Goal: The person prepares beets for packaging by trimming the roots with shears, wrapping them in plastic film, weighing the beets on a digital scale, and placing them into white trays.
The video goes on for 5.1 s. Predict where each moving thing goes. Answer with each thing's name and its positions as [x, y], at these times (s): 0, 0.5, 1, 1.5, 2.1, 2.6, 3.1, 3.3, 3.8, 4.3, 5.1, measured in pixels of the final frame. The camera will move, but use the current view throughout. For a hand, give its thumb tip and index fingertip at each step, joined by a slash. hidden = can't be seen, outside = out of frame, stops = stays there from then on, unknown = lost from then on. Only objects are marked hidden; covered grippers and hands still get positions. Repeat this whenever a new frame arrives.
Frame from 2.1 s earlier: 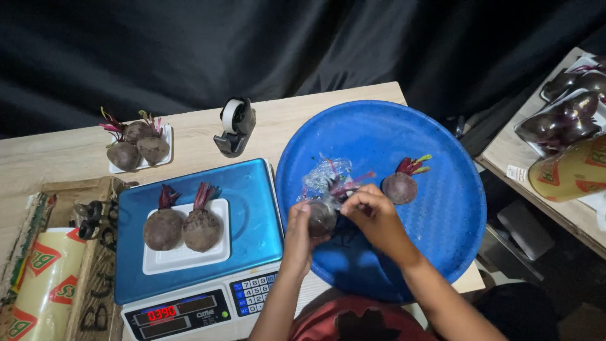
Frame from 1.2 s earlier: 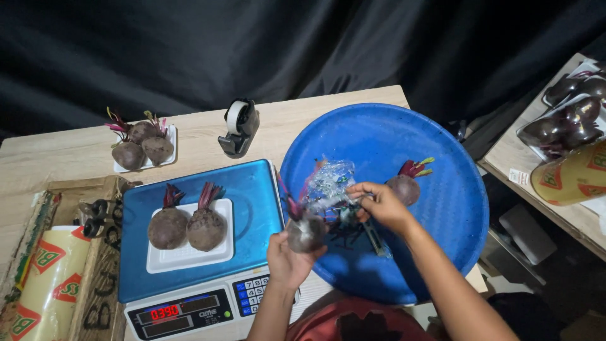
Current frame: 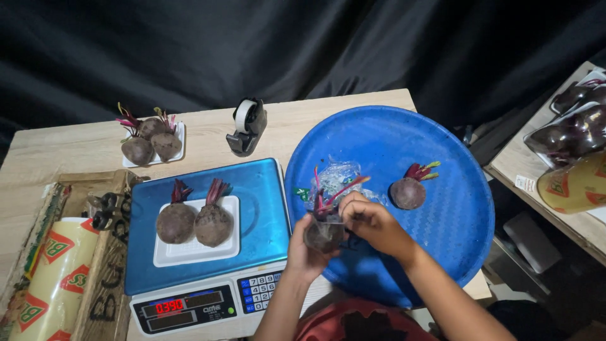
beet with long thin pink stems: [324, 234] [331, 225] [328, 225] [326, 220] [322, 226] [321, 224] [329, 223] [329, 222] [322, 217] [324, 219] [333, 219]
clear plastic film wrap: [327, 230] [337, 223] [329, 222] [333, 217] [325, 222] [330, 216] [334, 219] [335, 220] [324, 215] [327, 217] [340, 221]
left hand: [311, 214]/[333, 213] [320, 199]/[332, 211] [318, 201]/[323, 213] [315, 199]/[323, 209] [308, 202]/[329, 214] [296, 204]/[335, 211] [311, 214]/[334, 218] [314, 213]/[335, 216] [318, 214]/[322, 216] [321, 197]/[312, 200] [318, 206]/[323, 205]
right hand: [342, 220]/[347, 232] [363, 212]/[360, 221] [341, 215]/[338, 209] [386, 213]/[384, 214] [334, 206]/[337, 208] [349, 196]/[347, 204] [351, 201]/[355, 203] [352, 199]/[359, 207] [334, 221]/[333, 213] [344, 267]/[339, 263] [347, 220]/[352, 193]

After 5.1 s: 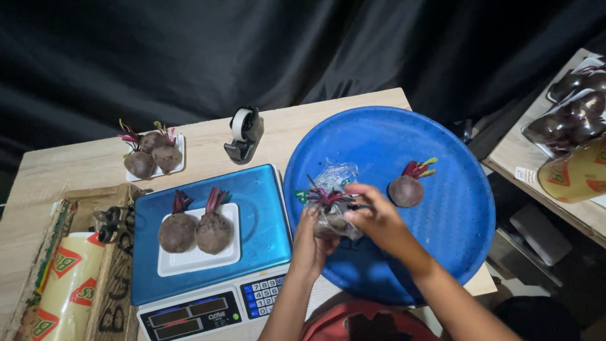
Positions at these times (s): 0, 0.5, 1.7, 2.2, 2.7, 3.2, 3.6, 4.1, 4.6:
beet with long thin pink stems: [331, 220] [328, 234] [323, 222] [344, 221] [349, 208] [385, 190] [384, 195] [331, 207] [327, 219]
clear plastic film wrap: [338, 222] [334, 220] [336, 228] [347, 229] [351, 209] [338, 199] [331, 195] [334, 181] [334, 181]
blue utility knife: hidden hidden hidden hidden hidden [375, 237] [375, 237] [375, 237] [371, 213]
left hand: [316, 208]/[321, 207] [320, 214]/[334, 211] [303, 208]/[315, 200] [325, 223]/[325, 201] [342, 222]/[332, 211] [310, 210]/[309, 211] [325, 223]/[322, 228] [320, 212]/[325, 198] [307, 212]/[340, 209]
right hand: [345, 220]/[348, 193] [342, 198]/[347, 203] [366, 223]/[364, 207] [346, 223]/[343, 197] [354, 217]/[359, 200] [406, 187]/[390, 178] [399, 196]/[394, 195] [369, 206]/[367, 202] [380, 225]/[374, 212]

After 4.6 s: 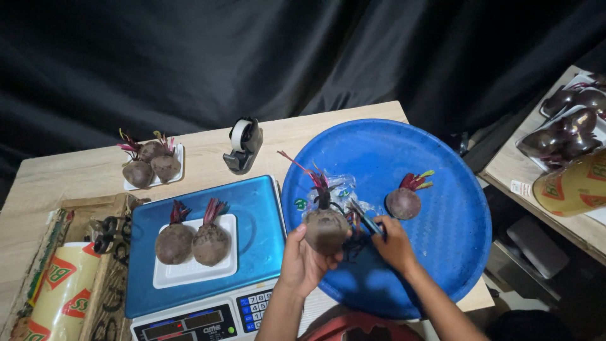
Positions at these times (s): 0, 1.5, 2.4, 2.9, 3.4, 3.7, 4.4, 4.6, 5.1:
beet with long thin pink stems: [326, 230] [324, 234] [326, 247] [323, 241] stops
blue utility knife: [369, 224] [378, 246] [377, 242] [375, 243] [374, 241] stops
left hand: [305, 223]/[339, 220] [332, 241]/[320, 209] [304, 229]/[345, 233] [315, 235]/[324, 219] [323, 241]/[322, 213] [330, 242]/[317, 210] [329, 244]/[317, 214] [312, 237]/[321, 218] [326, 243]/[318, 213]
right hand: [379, 236]/[372, 223] [356, 241]/[346, 230] [366, 247]/[350, 224] [372, 249]/[359, 212] [367, 245]/[353, 212] [363, 242]/[348, 211] [358, 240]/[349, 207] [365, 244]/[349, 213] [361, 242]/[352, 200]

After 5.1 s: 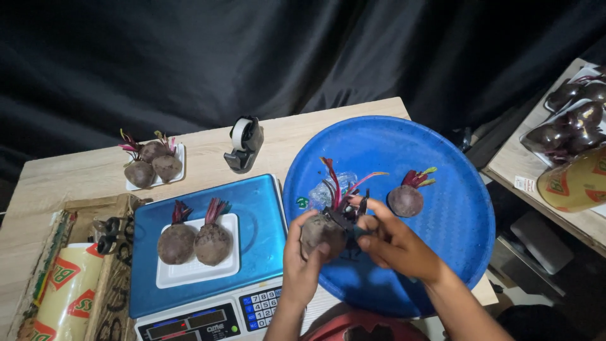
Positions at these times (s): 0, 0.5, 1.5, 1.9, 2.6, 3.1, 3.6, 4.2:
blue utility knife: [371, 238] [371, 238] [370, 229] [369, 225] [393, 255] [388, 255] [375, 233] [386, 248]
left hand: [326, 242]/[317, 213] [325, 242]/[319, 213] [322, 233]/[325, 215] [337, 234]/[319, 212] [310, 221]/[337, 223] [315, 223]/[338, 224] [309, 220]/[347, 227] [305, 220]/[340, 224]
right hand: [360, 241]/[351, 199] [354, 240]/[343, 211] [357, 238]/[348, 214] [350, 228]/[346, 208] [367, 232]/[356, 191] [360, 240]/[346, 203] [356, 237]/[342, 215] [366, 237]/[355, 195]

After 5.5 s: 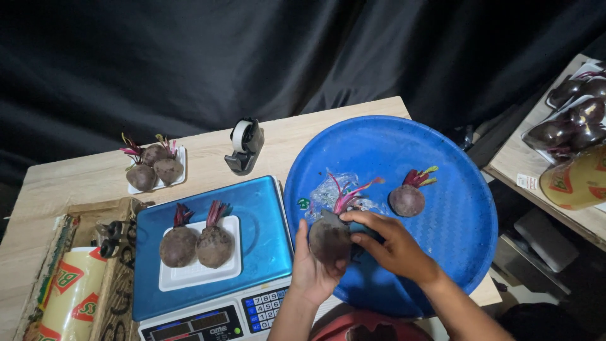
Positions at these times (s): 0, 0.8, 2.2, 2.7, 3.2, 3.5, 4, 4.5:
blue utility knife: [371, 234] [383, 254] [385, 255] [378, 245] [372, 239] [375, 243] [385, 249] [382, 245]
left hand: [304, 219]/[340, 227] [306, 225]/[339, 232] [307, 226]/[343, 234] [309, 225]/[348, 235] [310, 226]/[345, 234] [309, 227]/[340, 231] [312, 229]/[350, 238] [313, 230]/[354, 238]
right hand: [353, 236]/[341, 218] [360, 243]/[341, 216] [363, 244]/[345, 212] [364, 248]/[347, 216] [353, 242]/[338, 221] [359, 249]/[343, 225] [365, 247]/[348, 214] [364, 242]/[349, 222]

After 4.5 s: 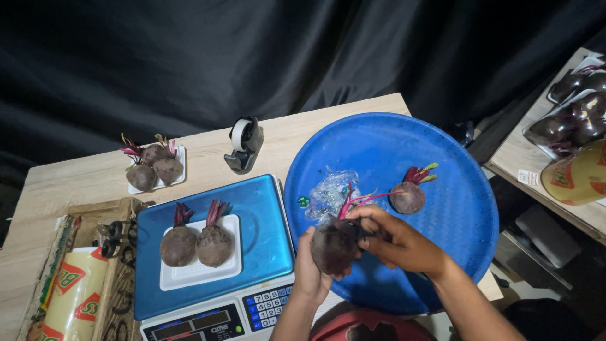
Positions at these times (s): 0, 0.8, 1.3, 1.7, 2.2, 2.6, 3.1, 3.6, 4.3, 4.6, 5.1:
beet with long thin pink stems: [334, 247] [327, 239] [323, 233] [323, 232] [324, 233] [321, 232] [316, 246] [312, 256] [304, 240] [314, 239] [326, 229]
blue utility knife: [381, 242] [401, 261] [401, 252] [388, 271] [385, 275] [366, 242] [386, 268] [373, 264] [376, 262] [382, 261] [388, 247]
left hand: [312, 228]/[353, 236] [310, 224]/[325, 220] [340, 234]/[327, 212] [344, 237]/[322, 210] [340, 237]/[320, 211] [340, 238]/[317, 211] [316, 232]/[313, 226] [324, 246]/[320, 243] [323, 235]/[320, 222] [334, 239]/[330, 224] [344, 230]/[342, 216]
right hand: [362, 239]/[347, 219] [377, 228]/[363, 210] [389, 218]/[378, 214] [361, 233]/[348, 207] [351, 240]/[340, 210] [347, 237]/[338, 213] [359, 237]/[340, 211] [335, 239]/[314, 224] [340, 238]/[319, 216] [348, 235]/[325, 215] [361, 220]/[350, 201]

